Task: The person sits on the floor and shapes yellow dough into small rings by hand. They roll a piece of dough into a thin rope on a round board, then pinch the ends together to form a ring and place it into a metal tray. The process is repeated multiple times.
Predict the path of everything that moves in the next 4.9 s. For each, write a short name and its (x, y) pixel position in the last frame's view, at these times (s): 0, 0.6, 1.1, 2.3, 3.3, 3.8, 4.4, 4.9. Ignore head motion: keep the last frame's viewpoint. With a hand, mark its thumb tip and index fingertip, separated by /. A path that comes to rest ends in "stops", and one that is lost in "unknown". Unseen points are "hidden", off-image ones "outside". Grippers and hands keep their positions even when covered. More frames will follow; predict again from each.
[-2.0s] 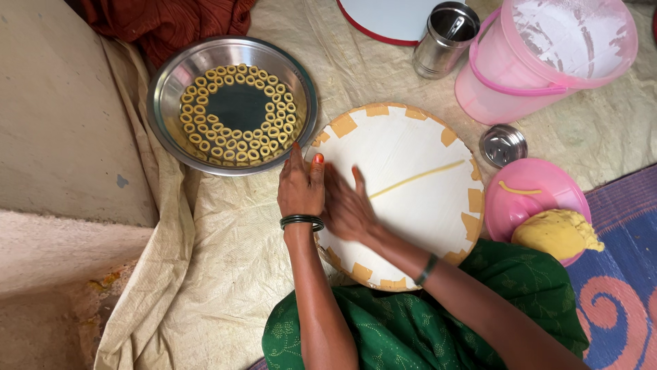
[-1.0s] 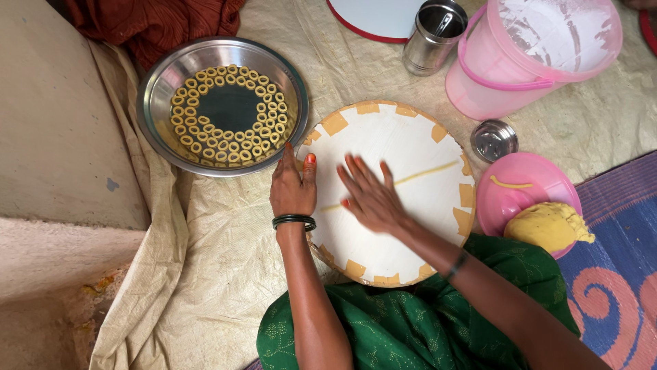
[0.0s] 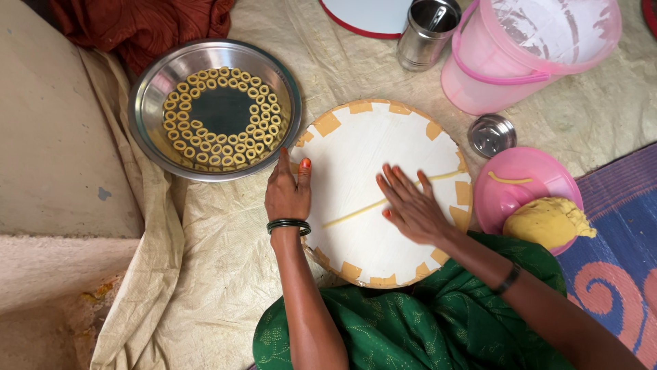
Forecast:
thin yellow dough rope: (382, 202) (379, 170) (387, 189) (381, 172) (384, 199) (382, 169) (382, 180) (379, 193)
left hand: (308, 160)/(280, 149) (308, 163)/(280, 151) (313, 165)/(287, 151) (318, 173)/(286, 159) stops
right hand: (383, 208)/(379, 175) (362, 133)/(361, 107) (416, 157)/(414, 128) (399, 126)/(398, 100) (416, 173)/(410, 143) (390, 121)/(388, 93) (392, 152)/(388, 125) (386, 182)/(379, 152)

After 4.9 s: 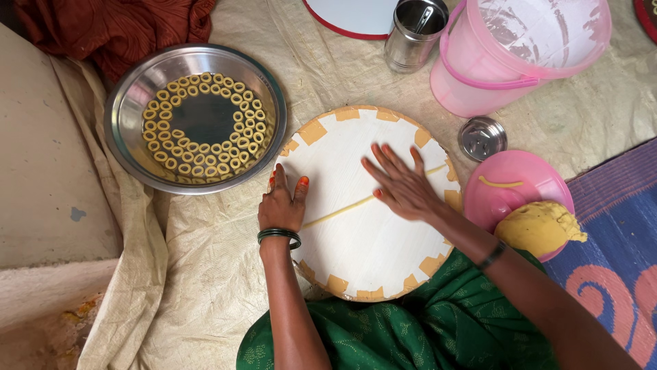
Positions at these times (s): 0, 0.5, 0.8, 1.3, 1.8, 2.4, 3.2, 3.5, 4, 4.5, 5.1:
thin yellow dough rope: (368, 199) (362, 179) (360, 205) (352, 191) (365, 214) (359, 197) (361, 200) (360, 206) (359, 200) (355, 183) (357, 189)
left hand: (305, 180)/(274, 165) (294, 176)/(265, 161) (287, 174)/(260, 156) (280, 173)/(255, 155) (277, 172)/(252, 155) (257, 177)/(234, 167) (254, 177)/(233, 167) stops
right hand: (374, 188)/(366, 158) (345, 147)/(342, 119) (362, 196)/(352, 165) (332, 161)/(327, 133) (343, 219)/(333, 189) (280, 210)/(274, 173) (285, 216)/(275, 183) (284, 219)/(275, 185) (278, 222)/(270, 185) (259, 187)/(256, 147) (261, 203)/(260, 161)

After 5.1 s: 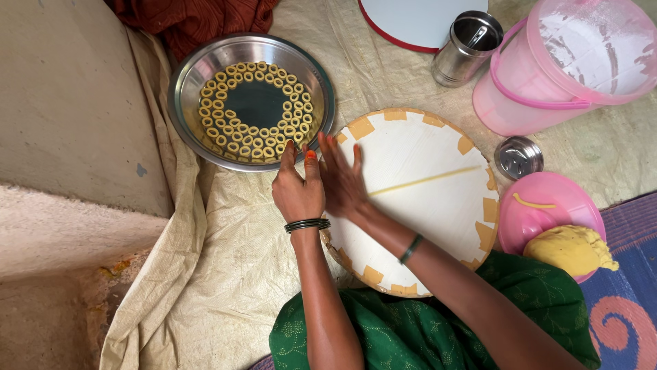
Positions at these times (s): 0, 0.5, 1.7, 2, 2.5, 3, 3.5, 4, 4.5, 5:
thin yellow dough rope: (402, 185) (406, 185) (429, 163) (437, 160) stops
small yellow dough ring: hidden hidden hidden hidden hidden hidden hidden (408, 182) (387, 165) (383, 166)
left hand: (309, 155)/(290, 144) (311, 154)/(291, 143) (354, 165)/(353, 156) (398, 186)/(404, 191) (395, 192)/(400, 194) (397, 184)/(406, 179) (400, 191)/(407, 178) (402, 192)/(408, 181) (382, 177)/(388, 168) (378, 176)/(382, 169)
right hand: (306, 187)/(311, 146) (319, 203)/(320, 163) (376, 186)/(369, 177) (421, 184)/(416, 176) (422, 183)/(411, 179) (405, 194)/(401, 189) (406, 196)/(399, 195) (405, 199)/(401, 197) (412, 190)/(406, 188) (409, 195)/(403, 192)

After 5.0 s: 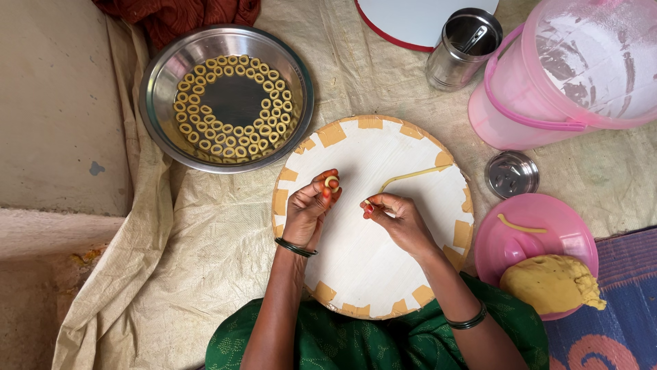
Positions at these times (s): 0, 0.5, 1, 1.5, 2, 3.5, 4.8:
thin yellow dough rope: (402, 176) (403, 176) (403, 176) (405, 174) (405, 175) (410, 180) (418, 177)
small yellow dough ring: (332, 182) (324, 179) (307, 173) stops
left hand: (331, 191)/(334, 183) (315, 183)/(328, 179) (305, 173)/(312, 170) (309, 184)/(310, 178) (357, 205)/(360, 193) (352, 198)/(361, 190) (352, 186)/(357, 179)
right hand: (366, 211)/(362, 207) (365, 211)/(361, 207) (364, 211)/(360, 207) (367, 207)/(363, 204) (364, 210)/(369, 179) (365, 204)/(365, 195) (377, 203)/(373, 199)

